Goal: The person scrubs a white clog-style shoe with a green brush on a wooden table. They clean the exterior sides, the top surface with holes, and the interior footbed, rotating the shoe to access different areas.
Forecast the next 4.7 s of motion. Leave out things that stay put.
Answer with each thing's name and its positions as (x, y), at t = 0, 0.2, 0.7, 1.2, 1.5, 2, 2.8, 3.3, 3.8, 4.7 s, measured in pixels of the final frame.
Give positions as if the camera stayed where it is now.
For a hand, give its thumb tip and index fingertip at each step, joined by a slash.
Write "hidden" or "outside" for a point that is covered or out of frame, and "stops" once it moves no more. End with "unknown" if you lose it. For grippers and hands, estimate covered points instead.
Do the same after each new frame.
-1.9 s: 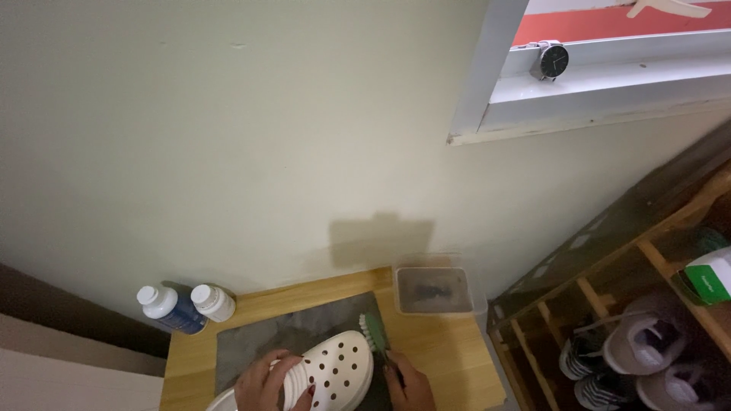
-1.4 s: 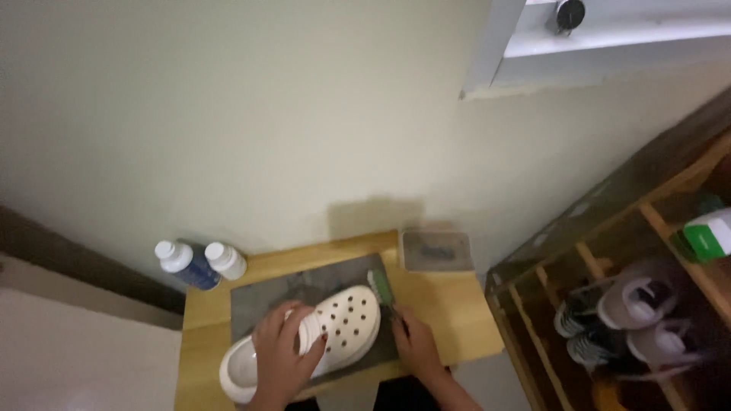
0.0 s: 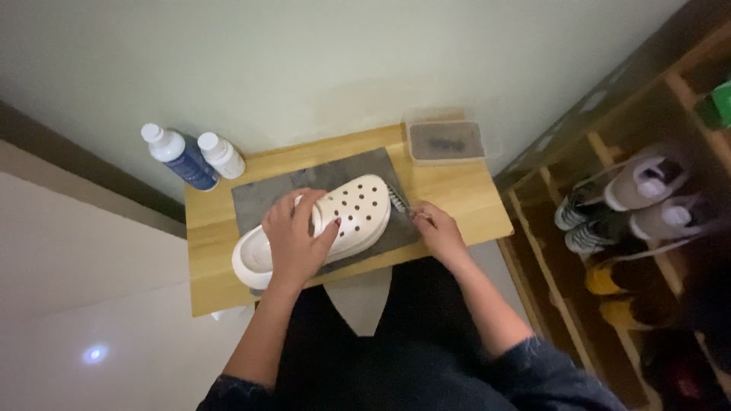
white clog shoe: (314, 232) (316, 233) (313, 233) (314, 233) (316, 232) (320, 229) (317, 229) (313, 231) (315, 230) (330, 220)
right hand: (413, 217)/(410, 211) (407, 223)/(402, 217) (411, 219)/(406, 214) (415, 217)/(408, 212) (426, 213)/(420, 208) (426, 214)/(421, 208) (416, 219)/(413, 221) (420, 221)/(424, 234) (409, 213)/(407, 201) (403, 217)/(402, 203)

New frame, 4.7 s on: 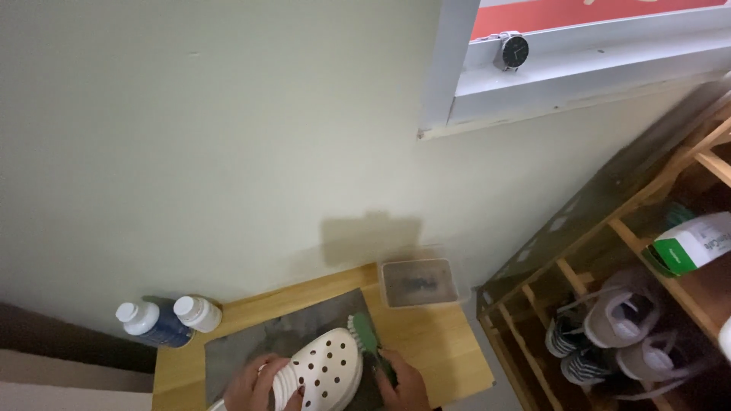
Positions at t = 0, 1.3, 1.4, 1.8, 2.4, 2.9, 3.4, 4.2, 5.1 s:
white clog shoe: (299, 382) (279, 398) (277, 403) stops
green scrub brush: (373, 349) (357, 365) (345, 377) (361, 366) (372, 347) (366, 359) (365, 362) (350, 375) (351, 376)
right hand: (378, 369)/(377, 351) (371, 384)/(360, 369) (359, 397)/(350, 387) (376, 384)/(371, 376) (383, 366)/(378, 356) (378, 381)/(372, 366) (377, 377)/(371, 366) (364, 394)/(358, 382) (361, 393)/(356, 381)

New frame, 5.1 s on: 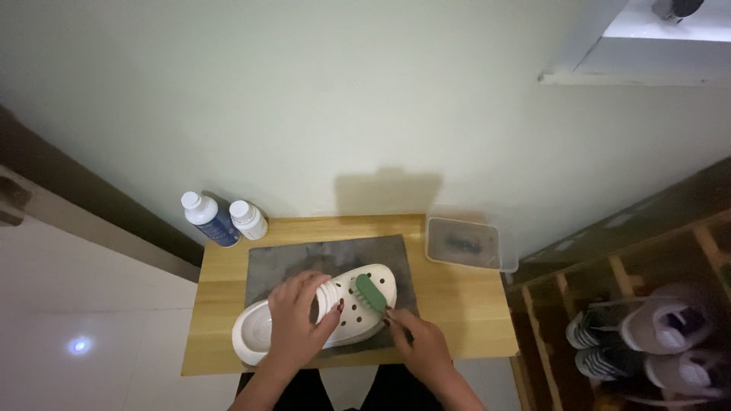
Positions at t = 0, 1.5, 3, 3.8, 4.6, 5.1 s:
green scrub brush: (383, 308) (395, 294) (405, 291) (407, 298) (386, 323) (369, 309)
left hand: (336, 309)/(330, 280) (344, 312)/(331, 277) (340, 309)/(329, 275) (338, 305)/(327, 276) (335, 297)/(313, 265) (310, 261)/(302, 245)
right hand: (390, 326)/(386, 314) (400, 309)/(402, 303) (413, 311)/(409, 297) (406, 324)/(407, 307) (391, 345)/(392, 330) (375, 336)/(370, 317)

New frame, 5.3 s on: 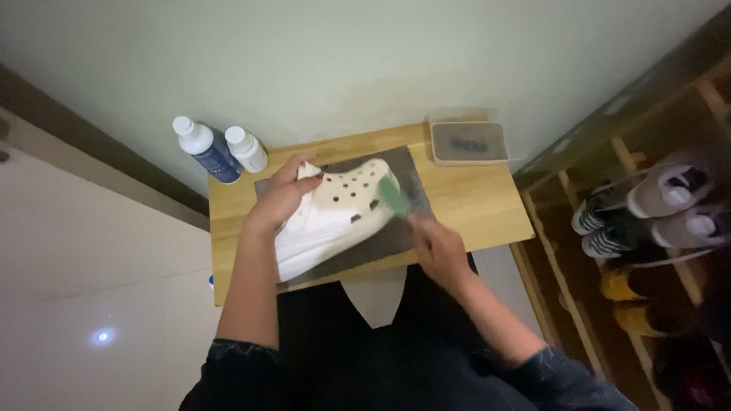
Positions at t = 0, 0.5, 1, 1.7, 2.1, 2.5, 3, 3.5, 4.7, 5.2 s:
green scrub brush: (404, 212) (409, 214) (401, 214) (401, 210) (383, 256) (379, 333) (390, 347) (404, 202) (406, 177) (413, 176)
left hand: (320, 179)/(311, 158) (316, 170)/(304, 158) (318, 174)/(312, 173) (320, 173)/(301, 151) (320, 170)/(310, 160) (322, 169)/(310, 161) (323, 169)/(313, 160) (322, 175)/(312, 161) (323, 173)/(317, 164) (318, 171)/(317, 170)
right hand: (414, 233)/(408, 222) (411, 237)/(415, 234) (406, 237)/(408, 236) (411, 226)/(407, 233) (391, 274)/(397, 269) (403, 344)/(407, 339) (428, 336)/(405, 340) (420, 203)/(417, 202) (421, 174)/(430, 138) (425, 174)/(438, 140)

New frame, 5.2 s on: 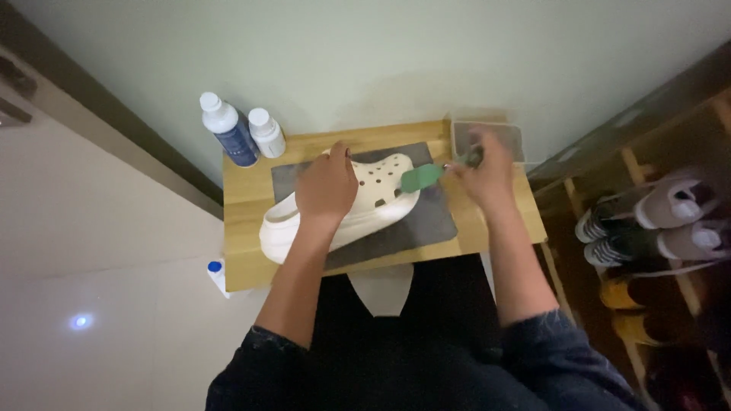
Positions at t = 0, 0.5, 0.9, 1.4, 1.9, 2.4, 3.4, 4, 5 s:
green scrub brush: (440, 170) (445, 166) (424, 183) (424, 184) (428, 183) (434, 176) (439, 176) (424, 187) (418, 193)
right hand: (453, 169)/(469, 136) (458, 159)/(479, 128) (439, 179)/(441, 172) (449, 175)/(441, 172) (442, 175)/(451, 166) (457, 176)/(451, 164) (456, 172)/(457, 157) (444, 181)/(452, 144) (441, 191)/(428, 177)

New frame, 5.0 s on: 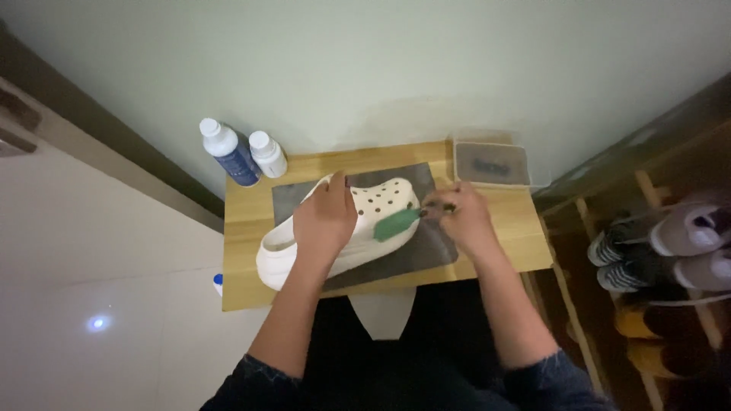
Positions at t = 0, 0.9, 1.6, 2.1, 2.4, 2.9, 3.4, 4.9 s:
white clog shoe: (337, 233) (352, 252) (352, 252) (354, 251) (352, 255) (352, 251) (351, 253) (354, 247)
green scrub brush: (416, 215) (424, 218) (432, 208) (425, 205) (414, 213) (427, 206) (422, 206) (428, 211)
left hand: (344, 191)/(340, 180) (383, 240)/(348, 228) (366, 214)/(380, 215) (369, 210)/(387, 209) (367, 207)/(389, 207) (365, 205)/(393, 211) stops
right hand: (440, 214)/(427, 199) (437, 243)/(431, 230) (443, 227)/(434, 215) (436, 224)/(428, 215) (421, 239)/(424, 232) (432, 233)/(439, 237) (429, 232)/(435, 235) (435, 231)/(440, 239)

